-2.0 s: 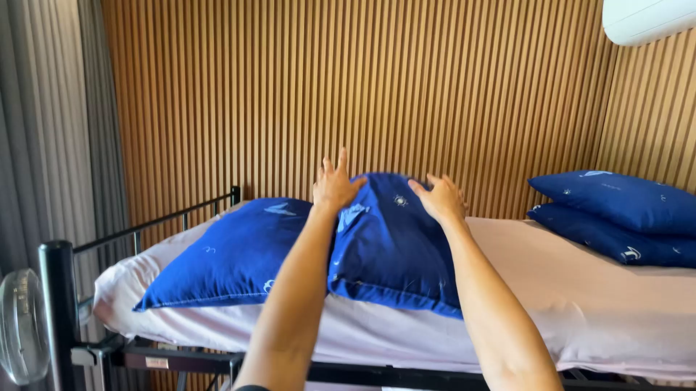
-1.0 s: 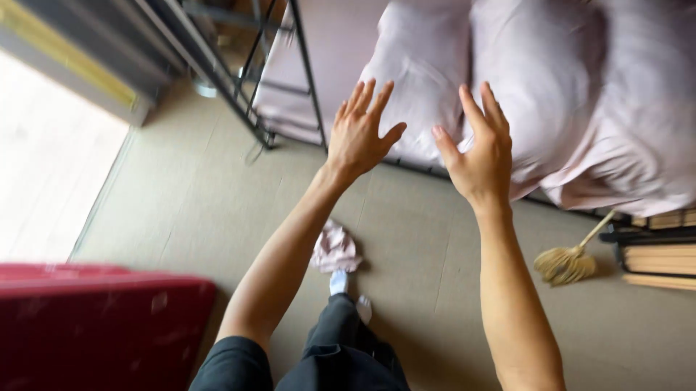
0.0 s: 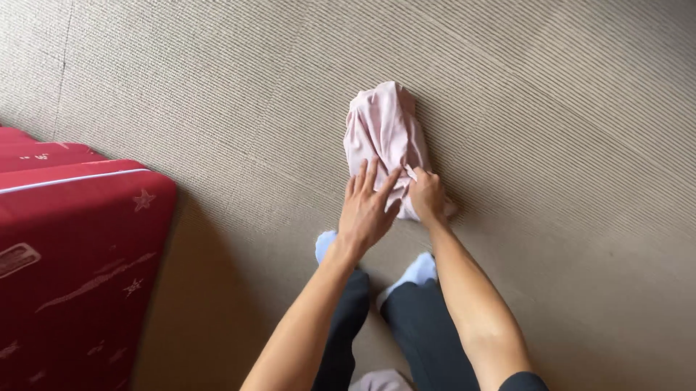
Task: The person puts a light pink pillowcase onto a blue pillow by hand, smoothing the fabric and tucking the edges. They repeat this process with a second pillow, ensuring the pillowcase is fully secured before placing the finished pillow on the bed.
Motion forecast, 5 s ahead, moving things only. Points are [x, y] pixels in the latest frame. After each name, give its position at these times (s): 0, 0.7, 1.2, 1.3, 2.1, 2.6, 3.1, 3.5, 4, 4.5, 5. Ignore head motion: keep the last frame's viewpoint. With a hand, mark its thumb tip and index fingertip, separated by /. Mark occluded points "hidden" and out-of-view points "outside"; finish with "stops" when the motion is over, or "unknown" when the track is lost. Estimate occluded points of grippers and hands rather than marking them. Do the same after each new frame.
crumpled pink pillowcase: [387, 143] hidden outside outside hidden hidden hidden hidden hidden hidden hidden
left hand: [400, 207]/[401, 170] outside outside outside outside unknown
right hand: [414, 177]/[415, 174] outside outside outside outside outside unknown

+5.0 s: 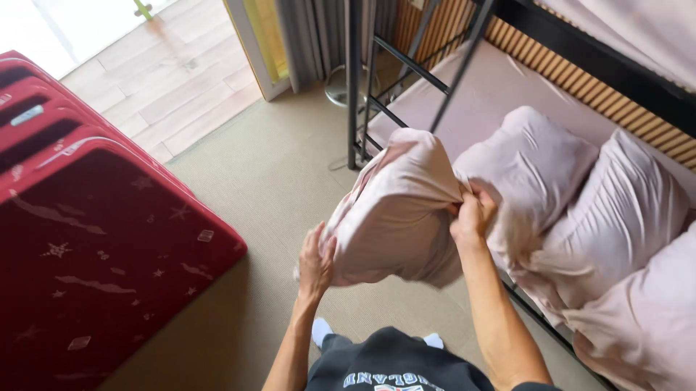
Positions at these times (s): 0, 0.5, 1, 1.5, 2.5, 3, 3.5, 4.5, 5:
light pink pillowcase: [394, 212] [343, 172] [321, 146] [289, 109] [342, 168] [333, 140] [338, 137] [345, 159] [328, 136]
blue pillow with sailboat print: hidden hidden hidden hidden [385, 65] [375, 44] [382, 48] [411, 71] [384, 36]
left hand: [334, 238]/[322, 224] [306, 206]/[294, 180] [289, 135]/[292, 122] [252, 99]/[244, 89] [326, 153]/[331, 149] [330, 106]/[336, 98] [348, 117]/[367, 102] [344, 74]/[347, 68] [321, 83]/[324, 84]
right hand: [461, 183]/[461, 180] [389, 195]/[387, 185] [350, 165]/[348, 158] [343, 173]/[339, 165] [407, 166]/[407, 173] [369, 135]/[377, 138] [388, 100]/[416, 112] [436, 124]/[443, 144] [398, 112]/[421, 108]

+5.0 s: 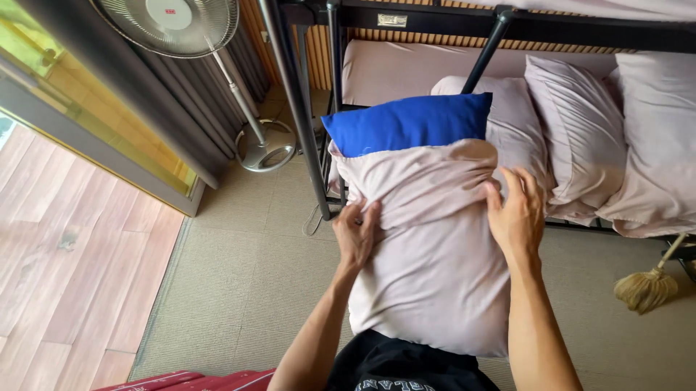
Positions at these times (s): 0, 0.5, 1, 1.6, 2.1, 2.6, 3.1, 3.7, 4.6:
light pink pillowcase: [430, 250] [412, 267] [407, 248] [393, 260] [386, 255] [434, 251] [428, 205] [423, 247] [431, 273]
blue pillow with sailboat print: [411, 124] [417, 141] [422, 112] [468, 155] [476, 170] [363, 135] [351, 130] [343, 146] [420, 141]
left hand: [376, 205]/[364, 199] [359, 193]/[351, 180] [367, 207]/[354, 171] [470, 254]/[464, 217] [473, 319]/[485, 299] [413, 206]/[412, 197] [398, 192]/[395, 200] [410, 225]/[412, 206] [414, 239]/[409, 217]
right hand: [488, 185]/[503, 167] [418, 242]/[417, 233] [455, 211]/[474, 181] [530, 222]/[534, 203] [412, 208]/[411, 203] [492, 172]/[479, 166] [480, 156]/[474, 151] [427, 215]/[439, 193] [424, 218]/[437, 183]

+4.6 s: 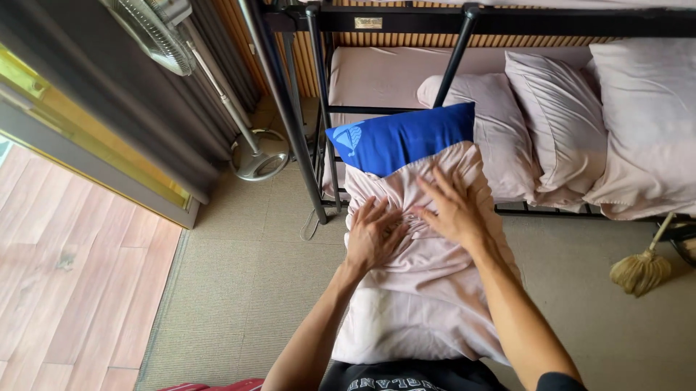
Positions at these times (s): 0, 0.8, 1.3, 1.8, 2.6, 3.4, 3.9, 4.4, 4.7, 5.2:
light pink pillowcase: [424, 261] [391, 241] [379, 233] [416, 267] [417, 287] [423, 286] [409, 285] [413, 310] [430, 289] [453, 265]
blue pillow with sailboat print: [405, 137] [325, 158] [308, 161] [385, 150] [410, 170] [403, 170] [387, 168] [403, 182] [387, 178] [442, 95]
left hand: [406, 230]/[399, 210] [338, 233]/[324, 234] [325, 239]/[303, 229] [387, 217]/[380, 196] [366, 232]/[354, 225] [360, 241]/[347, 225] [403, 290]/[407, 269] [399, 270]/[389, 234] [389, 284]/[371, 251] [391, 264]/[383, 228]
right hand: [414, 209]/[424, 175] [334, 234]/[321, 205] [322, 235]/[329, 224] [404, 210]/[413, 196] [473, 225]/[476, 237] [476, 237]/[491, 211] [444, 280]/[447, 262] [435, 305]/[444, 285] [488, 239]/[498, 217] [472, 265]/[479, 195]

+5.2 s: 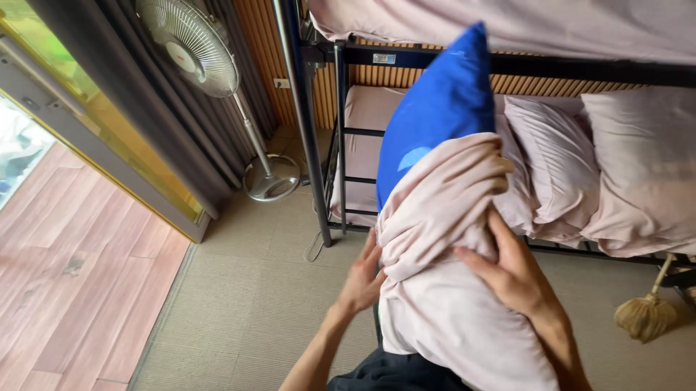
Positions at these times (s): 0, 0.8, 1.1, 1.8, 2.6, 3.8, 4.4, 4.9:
light pink pillowcase: [446, 261] [381, 282] [400, 275] [427, 297] [420, 327] [412, 324] [408, 295] [414, 287]
blue pillow with sailboat print: [440, 109] [317, 209] [345, 174] [423, 182] [398, 209] [399, 212] [393, 198] [392, 191]
left hand: [390, 261]/[385, 229] [359, 259]/[364, 249] [364, 260]/[371, 244] [387, 280]/[373, 256] [412, 308]/[409, 284] [354, 295]/[340, 272] [357, 273]/[334, 246] [363, 342]/[363, 338]
right hand: [459, 251]/[469, 194] [391, 236]/[394, 232] [435, 247]/[437, 248] [421, 251]/[433, 265] [441, 284]/[453, 266] [468, 289]/[482, 265] [469, 273]/[486, 253] [464, 357]/[480, 360]

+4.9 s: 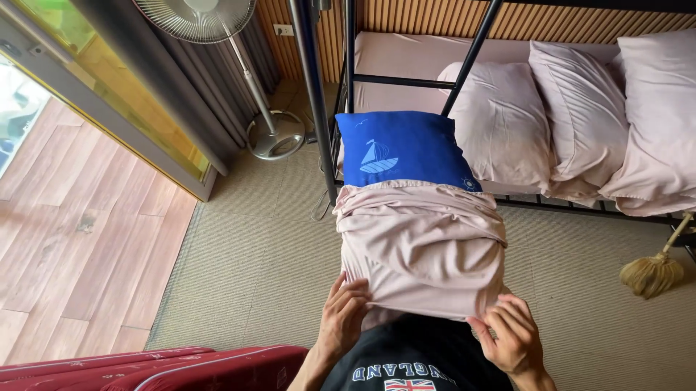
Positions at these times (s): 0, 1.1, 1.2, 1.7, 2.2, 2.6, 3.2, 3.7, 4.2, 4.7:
light pink pillowcase: [422, 250] [427, 293] [429, 291] [414, 244] [406, 252] [411, 262] [437, 281] [442, 296] [448, 320] [422, 327]
blue pillow with sailboat print: [402, 150] [411, 186] [407, 182] [375, 137] [352, 155] [368, 154] [415, 169] [415, 182] [413, 198] [415, 209]
left hand: [370, 302]/[370, 299] [383, 290]/[375, 268] [379, 289]/[370, 268] [388, 240]/[369, 179] [466, 308]/[480, 282] [473, 349]/[503, 338] [398, 280]/[400, 252] [392, 314]/[386, 285] [407, 341]/[414, 305] [379, 332]/[373, 297]
right hand: [470, 318]/[485, 320] [431, 269]/[440, 250] [437, 273]/[450, 241] [462, 250]/[467, 230] [520, 282]/[519, 286] [412, 231]/[410, 210] [439, 292]/[458, 251] [453, 288]/[467, 254] [476, 293]/[493, 256] [476, 330]/[497, 320]

